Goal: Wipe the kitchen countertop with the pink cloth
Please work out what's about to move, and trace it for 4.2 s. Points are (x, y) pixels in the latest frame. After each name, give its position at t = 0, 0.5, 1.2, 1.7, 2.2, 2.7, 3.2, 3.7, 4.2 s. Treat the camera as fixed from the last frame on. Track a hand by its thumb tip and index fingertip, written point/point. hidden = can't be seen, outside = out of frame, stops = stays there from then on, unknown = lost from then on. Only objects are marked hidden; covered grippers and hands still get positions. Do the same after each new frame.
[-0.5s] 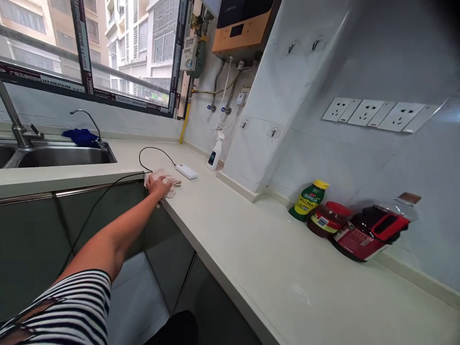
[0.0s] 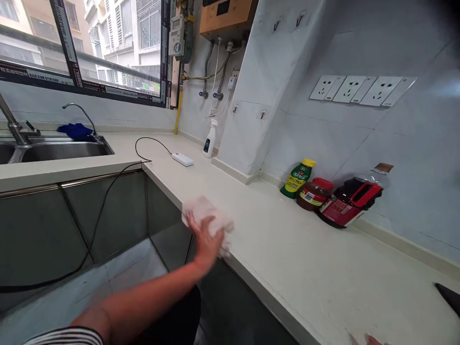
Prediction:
pink cloth: (207, 222) (279, 291) (222, 235) (320, 328) outside (322, 328) (332, 299) outside (355, 258)
left hand: (216, 230)/(212, 218) outside/(299, 309) (217, 198)/(216, 195) (220, 203)/(216, 200) (222, 202)/(217, 199) (221, 205)/(217, 200) (219, 206)/(217, 202) stops

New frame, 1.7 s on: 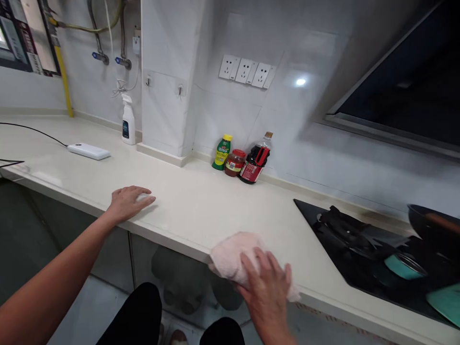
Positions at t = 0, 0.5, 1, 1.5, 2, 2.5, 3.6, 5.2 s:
pink cloth: (248, 264) (356, 302) (248, 263) (252, 239) (304, 257) (262, 204) (290, 252) hidden
right hand: (247, 281)/(242, 258) (341, 304)/(357, 290) (258, 275)/(244, 246) (260, 236)/(253, 228) (297, 259)/(307, 249) (253, 192)/(261, 191) (283, 243)/(286, 238) unknown

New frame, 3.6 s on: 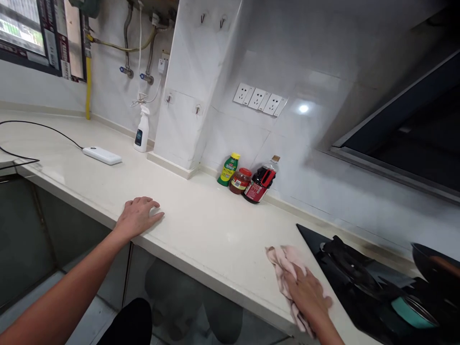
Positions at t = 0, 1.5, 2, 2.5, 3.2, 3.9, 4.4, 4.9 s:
pink cloth: (295, 283) hidden hidden hidden (208, 188) (162, 212) (182, 216) (200, 219)
left hand: (161, 213)/(158, 209) (158, 216)/(156, 211) (157, 214)/(155, 213) (160, 216)/(160, 213) (157, 213)/(159, 209) (156, 208)/(155, 197) (160, 216)/(158, 211) (159, 205)/(160, 201)

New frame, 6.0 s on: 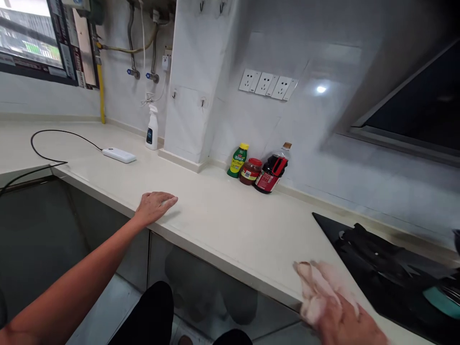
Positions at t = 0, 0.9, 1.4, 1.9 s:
pink cloth: hidden (225, 263) outside (262, 278)

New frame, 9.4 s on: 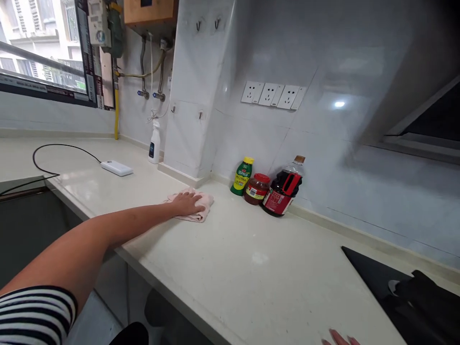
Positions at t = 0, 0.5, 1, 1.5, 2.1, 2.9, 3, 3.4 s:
pink cloth: (193, 206) (221, 202) (362, 334) (261, 254) (203, 232) outside outside (247, 331)
left hand: (205, 209)/(203, 197) (233, 207)/(231, 198) outside/(405, 343) (282, 268)/(276, 245) (220, 239)/(219, 225) outside outside outside/(266, 324)

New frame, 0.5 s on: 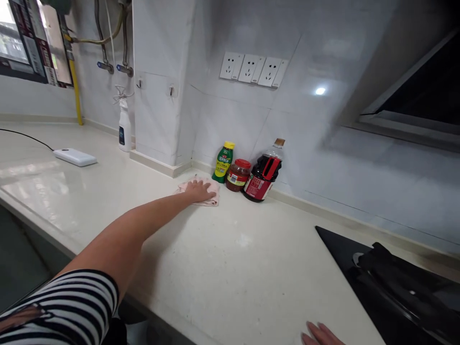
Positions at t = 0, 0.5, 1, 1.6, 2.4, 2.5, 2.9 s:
pink cloth: (201, 192) (328, 308) (238, 242) (176, 225) outside outside (216, 327)
left hand: (213, 196)/(210, 186) outside/(364, 311) (256, 255)/(253, 232) (194, 232)/(195, 216) outside outside/(279, 344) outside/(236, 317)

